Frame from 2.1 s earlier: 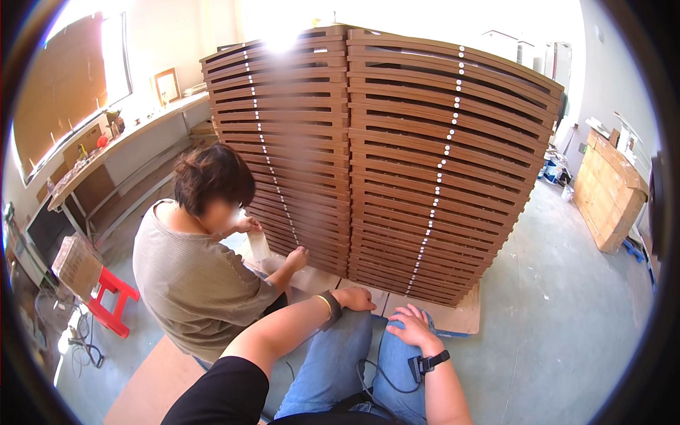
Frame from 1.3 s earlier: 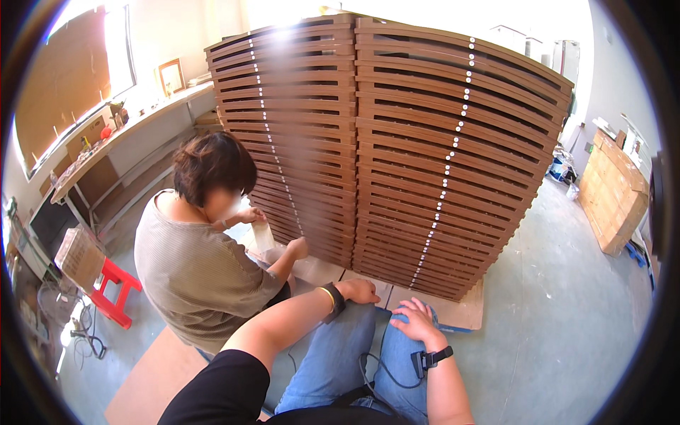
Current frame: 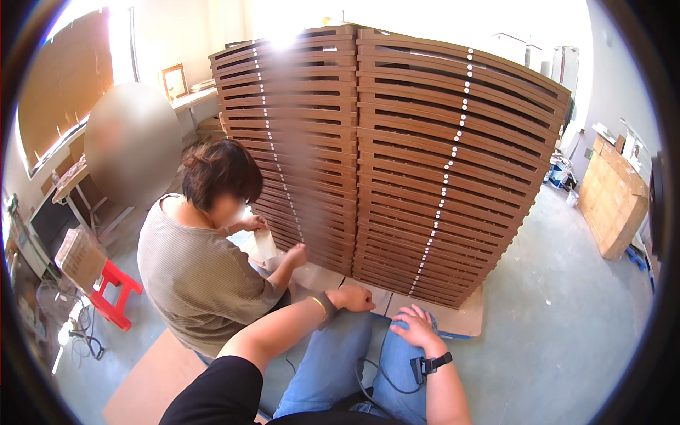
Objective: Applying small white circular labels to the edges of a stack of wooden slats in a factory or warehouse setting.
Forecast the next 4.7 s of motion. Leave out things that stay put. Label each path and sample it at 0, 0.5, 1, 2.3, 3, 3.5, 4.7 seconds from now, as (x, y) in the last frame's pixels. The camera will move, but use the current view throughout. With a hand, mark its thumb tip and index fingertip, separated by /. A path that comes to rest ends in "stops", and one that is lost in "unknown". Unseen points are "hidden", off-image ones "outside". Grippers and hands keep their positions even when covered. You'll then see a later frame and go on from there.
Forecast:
left hand: (375, 308)/(367, 304) (378, 325)/(372, 320) (199, 306)/(185, 300) (206, 300)/(156, 262) (205, 283)/(202, 279) (211, 280)/(221, 286) (219, 273)/(234, 286)
right hand: (392, 330)/(394, 322) (408, 327)/(410, 318) (411, 299)/(410, 295) (373, 59)/(360, 31) (373, 66)/(357, 46) (371, 71)/(358, 56) (366, 94)/(357, 81)

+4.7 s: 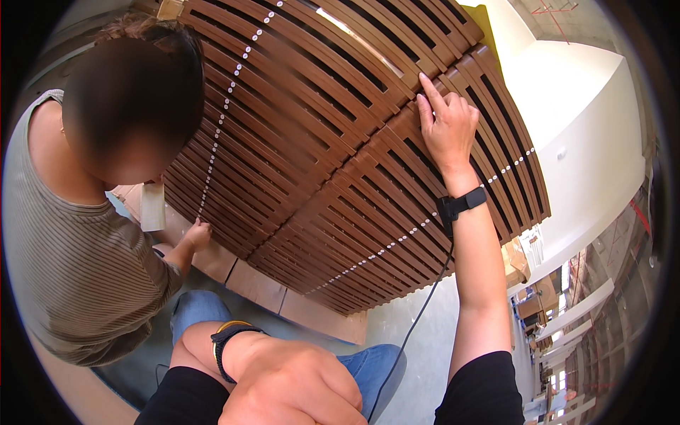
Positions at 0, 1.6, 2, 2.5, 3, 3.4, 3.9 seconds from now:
right hand: (421, 97)/(424, 76) (404, 117)/(399, 95) (396, 126)/(392, 105) (386, 130)/(383, 110) (378, 142)/(370, 122) (375, 146)/(367, 126) (356, 153)/(353, 138)

